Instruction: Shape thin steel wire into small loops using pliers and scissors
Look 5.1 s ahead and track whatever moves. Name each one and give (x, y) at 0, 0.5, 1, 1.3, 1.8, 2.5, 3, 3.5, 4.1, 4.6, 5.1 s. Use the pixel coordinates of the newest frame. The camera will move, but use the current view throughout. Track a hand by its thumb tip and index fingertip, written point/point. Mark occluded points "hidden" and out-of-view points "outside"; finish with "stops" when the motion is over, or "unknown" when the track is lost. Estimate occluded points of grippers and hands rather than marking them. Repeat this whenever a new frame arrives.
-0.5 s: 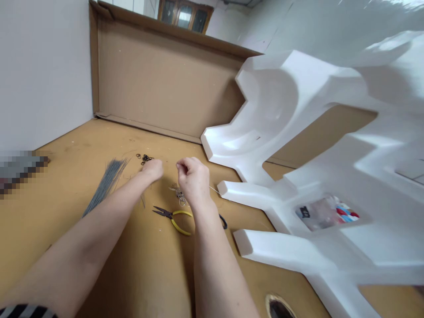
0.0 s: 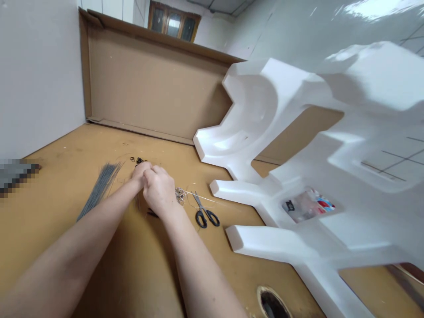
thin beige string: (193, 194) (190, 190) (163, 166) (174, 155) (175, 157) (171, 158) (166, 161) (154, 168) (155, 168) (200, 183) (200, 182)
right hand: (149, 180)/(141, 175) (145, 176)/(140, 178) (168, 163)/(163, 169) (189, 162)/(181, 167) (192, 164)/(184, 170) (184, 164)/(178, 169) (177, 163)/(170, 170) (161, 166)/(156, 175) stops

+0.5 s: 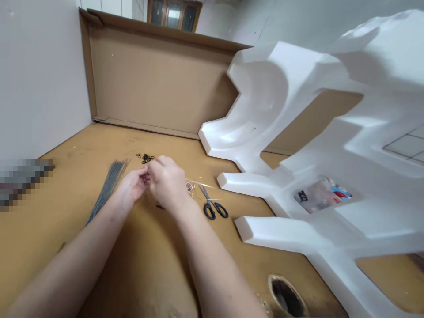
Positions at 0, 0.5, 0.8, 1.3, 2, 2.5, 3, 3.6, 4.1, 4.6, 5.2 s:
thin beige string: (198, 183) (170, 160) (181, 149) (183, 150) (179, 152) (174, 155) (162, 163) (162, 162) (209, 175) stops
left hand: (148, 166)/(150, 166) (150, 162)/(149, 163) (151, 164)/(149, 164) (151, 163)/(148, 164) (128, 150)/(125, 150) (141, 155)/(139, 155) (150, 157)/(147, 158) stops
right hand: (153, 171)/(148, 174) (175, 158)/(170, 164) (196, 155)/(189, 160) (199, 156)/(192, 162) (192, 157)/(186, 162) (184, 156)/(178, 163) (168, 161)/(164, 169) stops

